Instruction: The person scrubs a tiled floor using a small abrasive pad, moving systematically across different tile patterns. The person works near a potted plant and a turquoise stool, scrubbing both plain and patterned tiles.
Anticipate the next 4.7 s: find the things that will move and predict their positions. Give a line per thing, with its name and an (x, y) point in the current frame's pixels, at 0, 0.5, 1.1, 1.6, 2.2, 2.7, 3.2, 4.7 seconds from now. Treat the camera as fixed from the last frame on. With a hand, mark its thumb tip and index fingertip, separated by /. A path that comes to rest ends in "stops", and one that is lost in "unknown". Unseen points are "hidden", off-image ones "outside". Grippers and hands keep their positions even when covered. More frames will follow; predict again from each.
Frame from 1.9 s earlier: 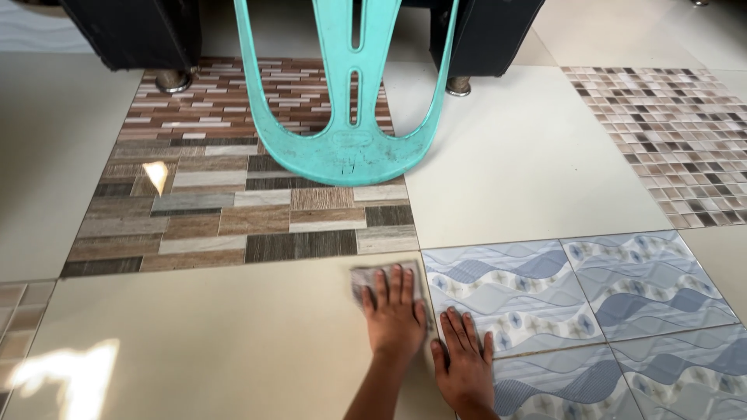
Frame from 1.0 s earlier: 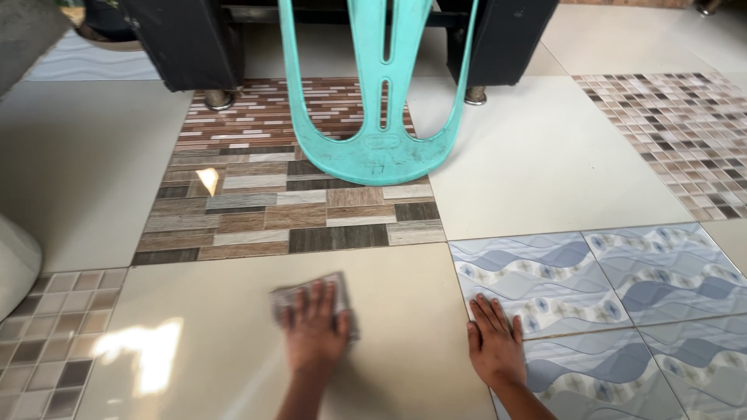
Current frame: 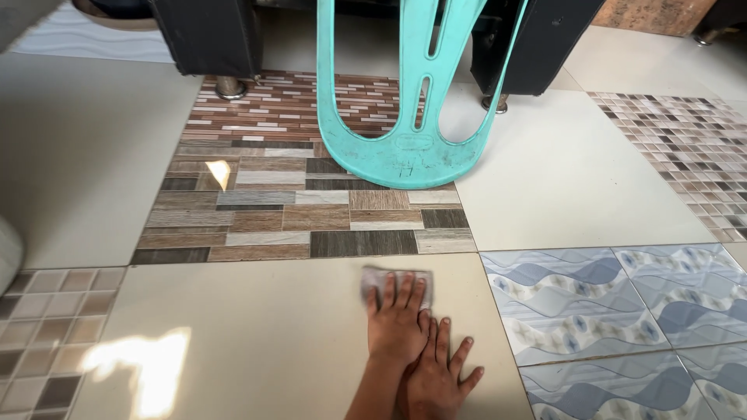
small grey scrubbing pad: (397, 288) (357, 307) (179, 344) (355, 288) (359, 281) (152, 327) (222, 306) (203, 246)
left hand: (424, 311)/(416, 281) (389, 319)/(376, 287) (225, 332)/(195, 310) (386, 301)/(374, 270) (387, 294)/(381, 264) (202, 322)/(174, 295) (261, 301)/(235, 277) (239, 246)/(221, 224)
right hand: (415, 356)/(434, 319) (419, 341)/(439, 314) (419, 342)/(438, 314) (416, 343)/(436, 315) (420, 341)/(439, 314) (422, 347)/(440, 319) (418, 344)/(437, 317) (377, 274)/(393, 257)

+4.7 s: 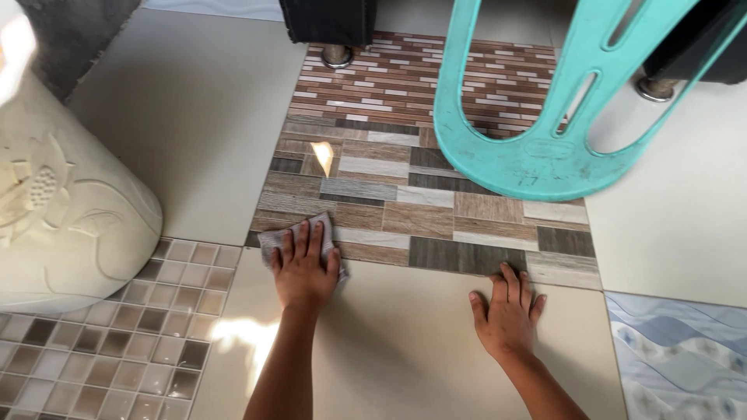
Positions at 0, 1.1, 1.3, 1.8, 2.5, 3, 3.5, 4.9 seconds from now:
small grey scrubbing pad: (300, 246) (456, 249) (461, 251) (344, 226) (268, 235) (418, 240) (432, 274) (522, 241)
left hand: (333, 251)/(317, 222) (485, 272)/(478, 239) (486, 279)/(483, 245) (373, 235)/(366, 210) (303, 227)/(274, 211) (454, 253)/(437, 222) (463, 298)/(455, 260) (556, 266)/(551, 236)
right hand: (472, 295)/(492, 277) (495, 267)/(494, 253) (498, 270)/(498, 258) (481, 268)/(481, 249) (493, 270)/(508, 245) (533, 284)/(551, 261) (549, 286)/(570, 267) (555, 284)/(568, 263)

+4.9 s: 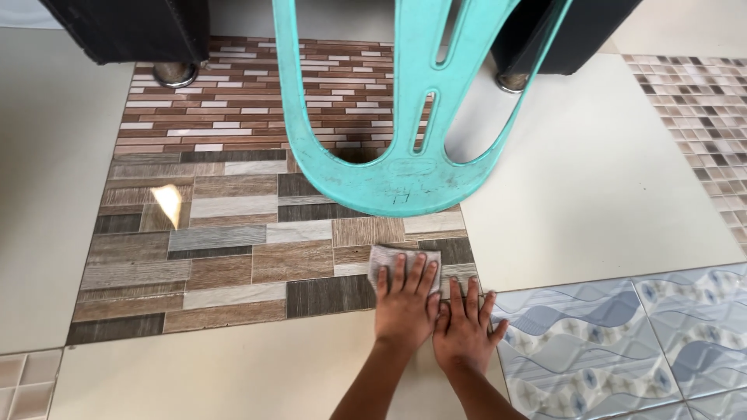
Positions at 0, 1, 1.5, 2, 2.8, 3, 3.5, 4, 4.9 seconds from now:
small grey scrubbing pad: (405, 270) (206, 321) (344, 263) (463, 264) (280, 266) (302, 258) (465, 238) (400, 249) (322, 249)
left hand: (438, 293)/(432, 259) (248, 303)/(211, 286) (384, 271)/(365, 239) (482, 303)/(494, 277) (302, 275)/(290, 241) (327, 264)/(307, 232) (484, 253)/(486, 223) (421, 269)/(420, 238) (350, 252)/(328, 227)
right hand: (443, 305)/(454, 279) (440, 308)/(457, 280) (475, 303)/(484, 284) (474, 301)/(486, 285) (465, 304)/(477, 285) (465, 305)/(479, 284) (458, 300)/(479, 284) stops

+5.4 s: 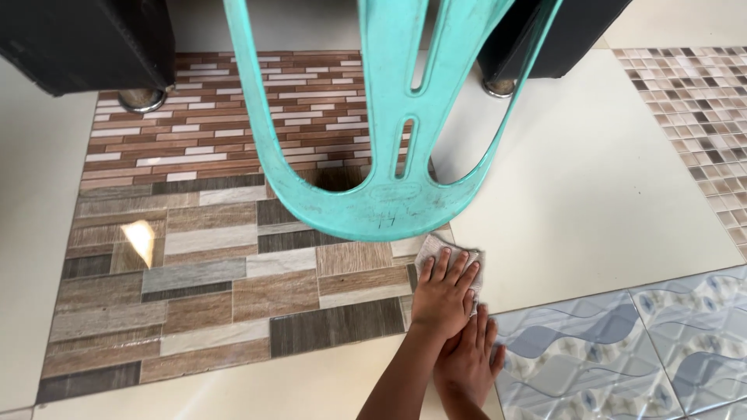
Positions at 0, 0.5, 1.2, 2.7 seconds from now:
small grey scrubbing pad: (449, 264) (325, 284) (261, 287) (196, 307)
left hand: (474, 292)/(477, 262) (350, 300)/(348, 268) (293, 294)/(276, 264) (158, 335)/(133, 298)
right hand: (453, 330)/(476, 309) (453, 333)/(471, 308) (462, 335)/(482, 315) (161, 353)/(154, 329)

